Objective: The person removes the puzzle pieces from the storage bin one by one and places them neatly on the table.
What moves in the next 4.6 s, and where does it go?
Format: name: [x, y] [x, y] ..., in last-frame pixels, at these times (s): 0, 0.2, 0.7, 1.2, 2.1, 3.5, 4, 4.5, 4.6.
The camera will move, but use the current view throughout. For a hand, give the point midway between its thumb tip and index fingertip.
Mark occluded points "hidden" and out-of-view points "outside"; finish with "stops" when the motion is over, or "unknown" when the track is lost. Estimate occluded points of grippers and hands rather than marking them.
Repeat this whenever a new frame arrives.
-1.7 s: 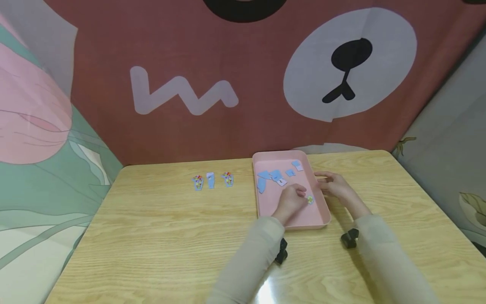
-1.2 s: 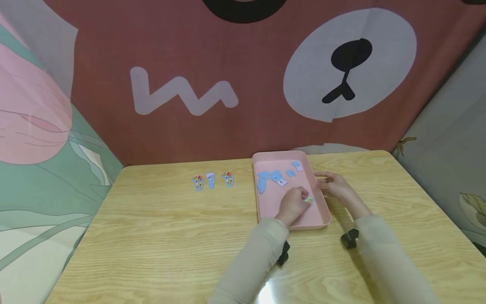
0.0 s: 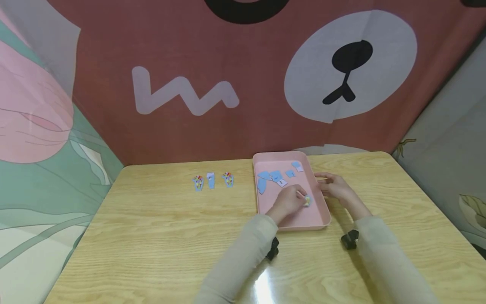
small yellow-green puzzle piece: [307, 201] [301, 192] [265, 174] [231, 170] [191, 176] [184, 183] stops
left hand: [308, 199] [303, 190] [266, 172] [231, 169] [190, 178] [181, 183] [181, 180] [211, 171] [218, 171]

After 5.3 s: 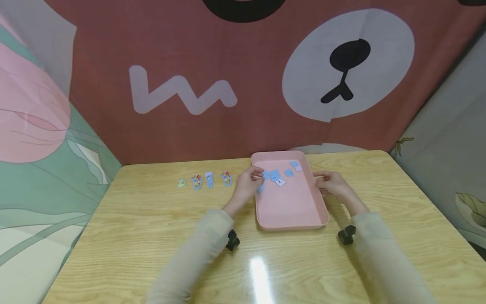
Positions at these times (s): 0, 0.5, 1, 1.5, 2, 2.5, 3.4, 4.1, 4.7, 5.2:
white and blue puzzle piece with red mark: [279, 182] [279, 182] [279, 182] [282, 190] [286, 199] [287, 200] [270, 179] [233, 169] [209, 167] [192, 169]
left hand: [266, 176] [279, 180] [278, 182] [281, 185] [287, 194] [288, 195] [270, 176] [233, 170] [207, 170] [190, 173]

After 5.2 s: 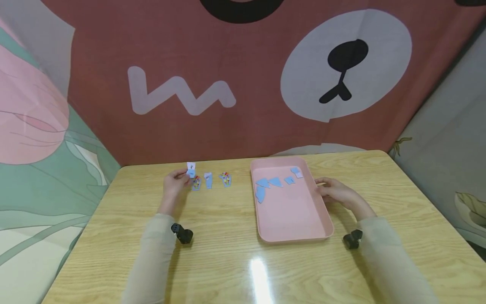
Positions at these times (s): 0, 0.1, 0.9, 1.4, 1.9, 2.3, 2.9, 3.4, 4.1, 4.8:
white and blue puzzle piece with red mark: [191, 170] [189, 170] [173, 179] [168, 182] [167, 184] [167, 184] [169, 182] [168, 185] stops
left hand: [189, 173] [186, 174] [170, 183] [166, 186] [166, 188] [165, 188] [171, 182] [204, 175] [248, 173] [268, 175]

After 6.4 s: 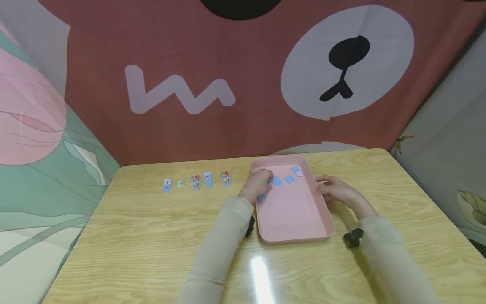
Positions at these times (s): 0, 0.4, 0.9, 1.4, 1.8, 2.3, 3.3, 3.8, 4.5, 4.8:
triangular blue puzzle piece: [270, 182] [269, 182] [272, 190] [274, 192] [276, 190] [276, 183] [237, 165] [226, 170] [226, 187] [227, 193]
left hand: [274, 182] [271, 183] [276, 189] [278, 191] [279, 188] [277, 182] [238, 162] [225, 170] [224, 185] [226, 190]

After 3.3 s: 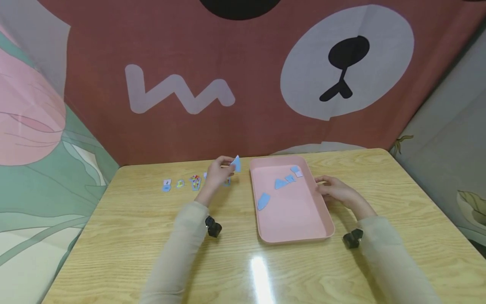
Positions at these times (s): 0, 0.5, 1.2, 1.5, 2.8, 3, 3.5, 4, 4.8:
triangular blue puzzle piece: [236, 165] [226, 171] [225, 187] [227, 193] stops
left hand: [237, 163] [225, 170] [224, 185] [226, 191] [226, 190] [232, 186] [253, 183] [268, 190] [271, 194]

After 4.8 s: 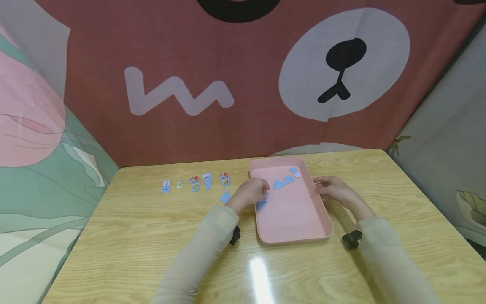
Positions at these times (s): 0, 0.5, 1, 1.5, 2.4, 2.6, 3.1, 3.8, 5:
elongated blue puzzle piece: [262, 203] [261, 204] [261, 203] [262, 203] [266, 202] [269, 193] [266, 183] [246, 177] [207, 189]
left hand: [270, 195] [274, 199] [270, 199] [270, 201] [272, 194] [271, 190] [264, 180] [244, 176] [203, 189]

